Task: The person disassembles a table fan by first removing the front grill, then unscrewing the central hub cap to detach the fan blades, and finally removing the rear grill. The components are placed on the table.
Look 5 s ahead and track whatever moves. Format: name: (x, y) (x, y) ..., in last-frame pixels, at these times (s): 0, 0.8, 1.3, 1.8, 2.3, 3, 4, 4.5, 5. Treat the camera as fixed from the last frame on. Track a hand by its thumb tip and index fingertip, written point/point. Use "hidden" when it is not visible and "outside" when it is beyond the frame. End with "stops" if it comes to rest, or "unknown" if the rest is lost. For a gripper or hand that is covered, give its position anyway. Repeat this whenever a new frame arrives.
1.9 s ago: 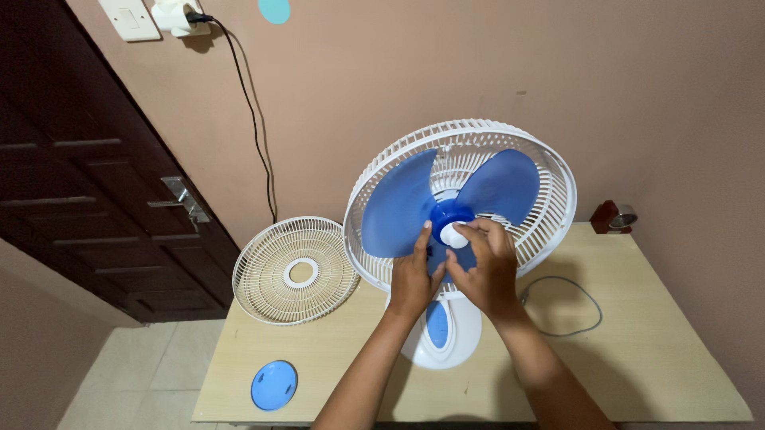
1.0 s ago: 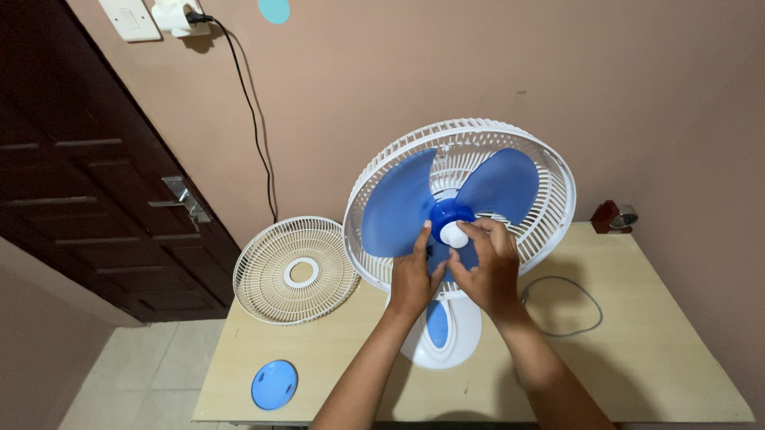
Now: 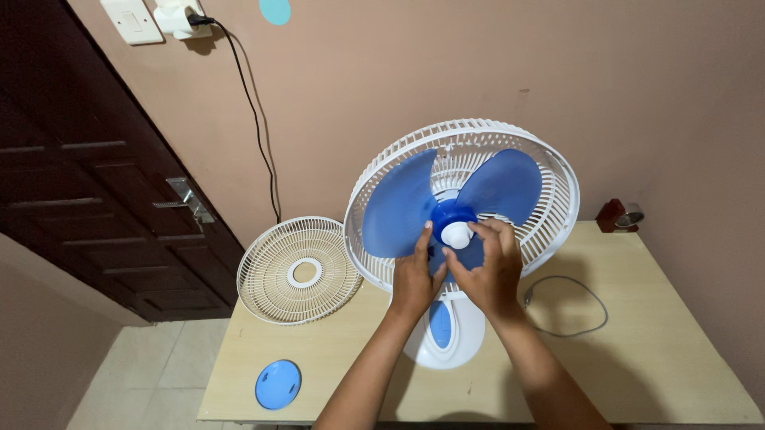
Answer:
right hand: (449, 249)/(473, 226) (445, 245)/(473, 235) (454, 251)/(459, 230) (446, 246)/(471, 237) (452, 251)/(458, 229) (448, 250)/(467, 227) (448, 251)/(466, 226) (454, 250)/(461, 228) (447, 249)/(470, 227)

